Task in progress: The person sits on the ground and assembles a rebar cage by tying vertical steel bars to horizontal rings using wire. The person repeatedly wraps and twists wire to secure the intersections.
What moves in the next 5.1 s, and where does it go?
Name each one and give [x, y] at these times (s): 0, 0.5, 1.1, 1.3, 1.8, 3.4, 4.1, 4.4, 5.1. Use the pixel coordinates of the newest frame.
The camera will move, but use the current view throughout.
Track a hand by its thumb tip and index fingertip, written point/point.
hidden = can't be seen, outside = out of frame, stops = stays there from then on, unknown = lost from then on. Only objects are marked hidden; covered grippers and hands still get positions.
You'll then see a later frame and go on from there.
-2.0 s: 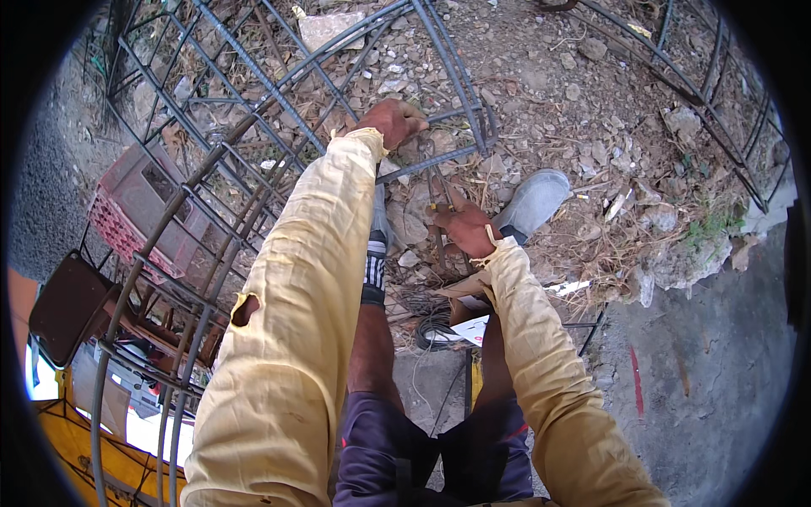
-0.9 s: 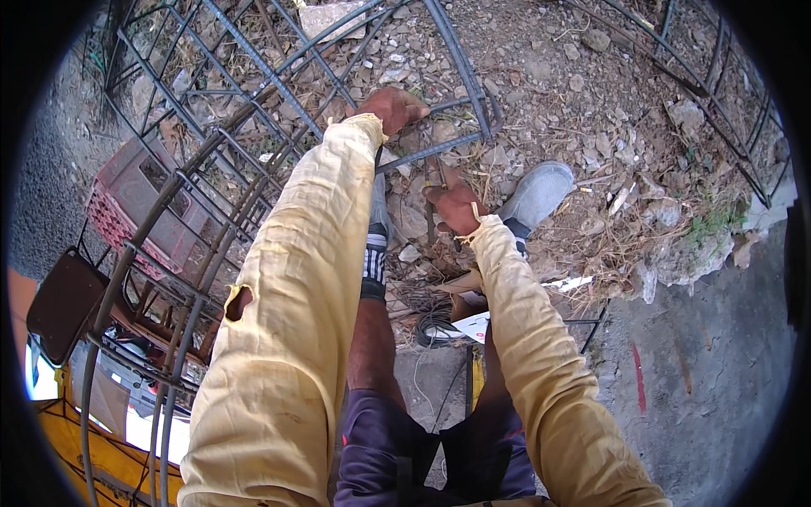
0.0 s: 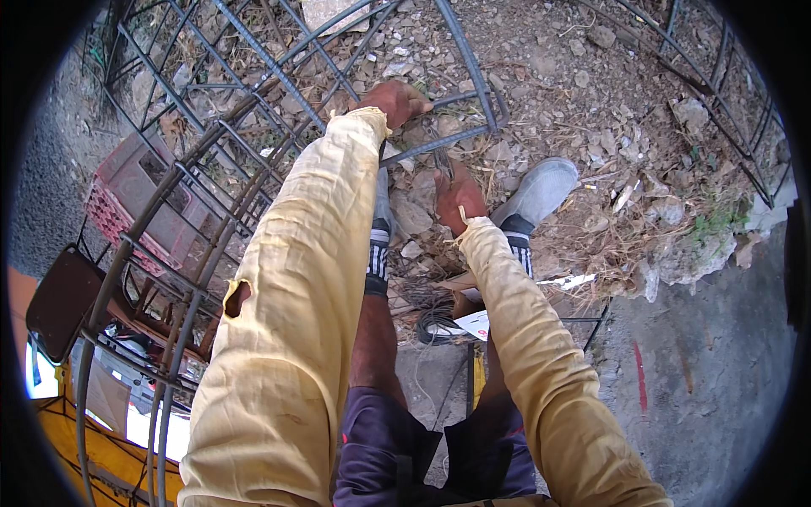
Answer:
steel wire-tying pincers: [442, 165] [444, 165] [449, 186] [450, 184] [459, 206] [452, 186] [461, 175] [470, 179] [456, 180]
left hand: [429, 107]/[423, 105] [429, 108]/[425, 103] [429, 105]/[421, 104] [429, 104]/[419, 102] [430, 105]/[422, 105] [425, 178]/[437, 182] [462, 238]/[460, 221] [429, 204]/[448, 218] [458, 159]/[458, 175]
right hand: [435, 180]/[454, 156] [435, 176]/[454, 167] [444, 182]/[439, 178] [443, 176]/[443, 177] [438, 184]/[443, 189] [439, 194]/[469, 168] [453, 183]/[478, 168] [460, 177]/[467, 166] [463, 167]/[450, 194]

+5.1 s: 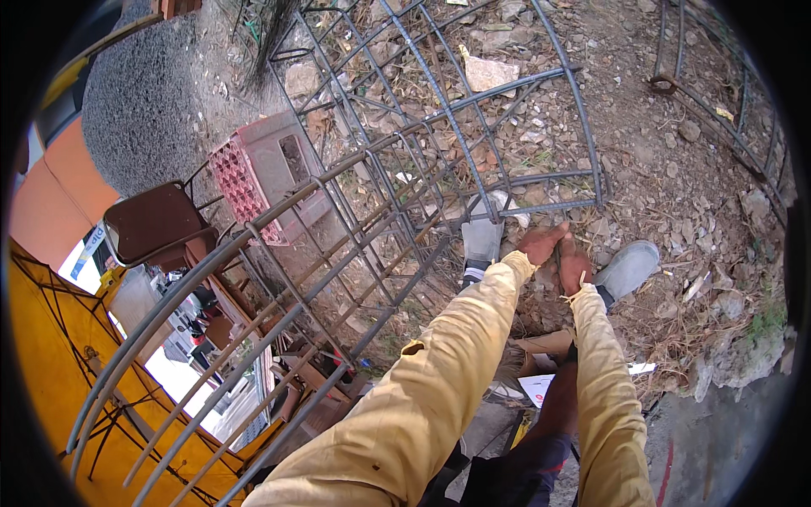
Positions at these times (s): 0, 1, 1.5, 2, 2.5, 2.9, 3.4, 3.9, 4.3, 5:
steel wire-tying pincers: [561, 243] [564, 256] [556, 249] [563, 260] [546, 273] [543, 269] [543, 290] [553, 280] [540, 241] [539, 297]
left hand: [567, 225]/[563, 240] [571, 223]/[558, 225] [569, 209]/[550, 223] [568, 230]/[551, 215] [557, 218]/[539, 212] [540, 215]/[535, 217] [546, 246]/[549, 253] [504, 239]/[509, 246] [508, 281]/[513, 286] [521, 310]/[513, 294]
right hand: [569, 233]/[553, 255] [562, 265]/[572, 258] [565, 244]/[546, 264] [562, 258]/[564, 256] [555, 252]/[530, 262] [572, 250]/[552, 255] [553, 260]/[547, 264] [549, 256]/[545, 256] [517, 242]/[523, 241] [520, 295]/[521, 297]

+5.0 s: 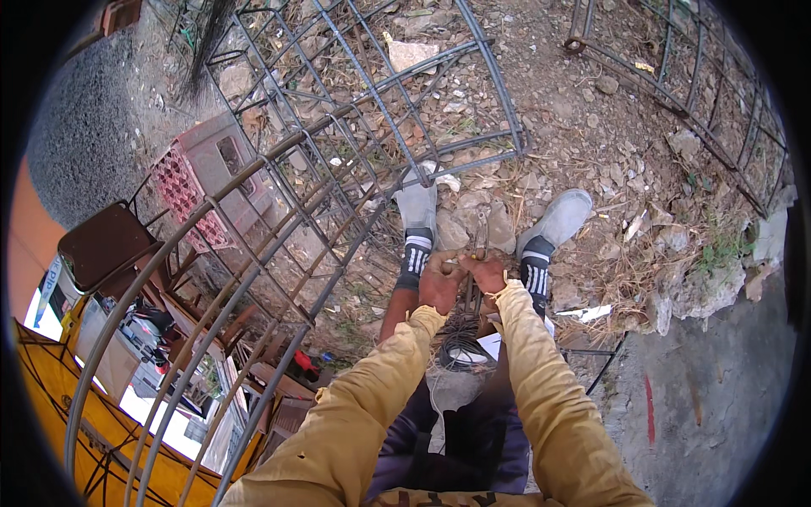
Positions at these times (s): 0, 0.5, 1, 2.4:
steel wire-tying pincers: [479, 253] [497, 259] [539, 252] [570, 378]
rebar column cage with grid base: [302, 180] [302, 180] [301, 195] [285, 127]
left hand: [464, 267]/[454, 254] [354, 255]/[358, 245] [270, 271]/[293, 261] [145, 177]/[179, 186]
right hand: [460, 254]/[462, 257] [488, 246]/[482, 252] [526, 254]/[522, 258] [555, 378]/[550, 385]

